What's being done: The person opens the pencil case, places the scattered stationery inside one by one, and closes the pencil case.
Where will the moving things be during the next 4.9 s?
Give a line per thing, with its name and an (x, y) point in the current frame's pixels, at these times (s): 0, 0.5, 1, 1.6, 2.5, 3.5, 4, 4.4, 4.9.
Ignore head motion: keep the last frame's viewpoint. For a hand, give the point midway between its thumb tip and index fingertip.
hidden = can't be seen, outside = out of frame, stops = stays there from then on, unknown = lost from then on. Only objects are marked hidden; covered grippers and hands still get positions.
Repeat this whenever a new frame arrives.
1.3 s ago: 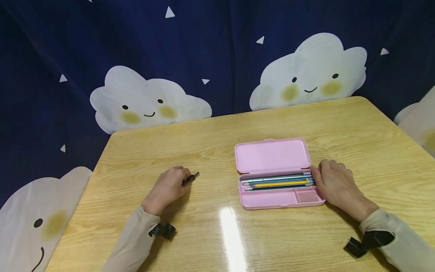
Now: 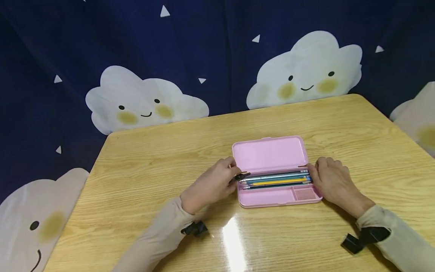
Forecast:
black and gray drawing compass: (238, 178) (268, 190) (276, 196) (278, 200) (274, 199) (262, 197) stops
left hand: (241, 179) (266, 191) (272, 195) (272, 198) (273, 195) (258, 178) (231, 156) (231, 158) (233, 150)
right hand: (316, 169) (316, 168) (316, 168) (316, 168) (316, 168) (316, 168) (316, 168) (315, 167) (313, 146)

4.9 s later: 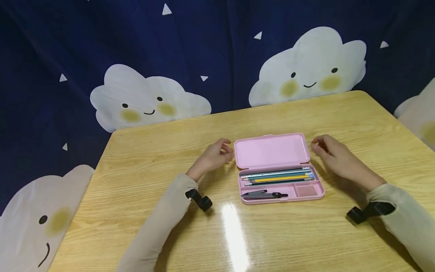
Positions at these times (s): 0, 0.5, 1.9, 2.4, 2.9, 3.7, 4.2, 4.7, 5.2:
pink pencil case: (278, 169) (278, 169) (275, 165) (275, 170) (276, 174) (278, 179) stops
left hand: (234, 148) (241, 142) (240, 142) (243, 151) (254, 159) (258, 167) (263, 178) (267, 182) (268, 184)
right hand: (315, 143) (303, 131) (294, 136) (293, 145) (300, 147) (299, 156) (291, 170) (285, 177) (284, 176)

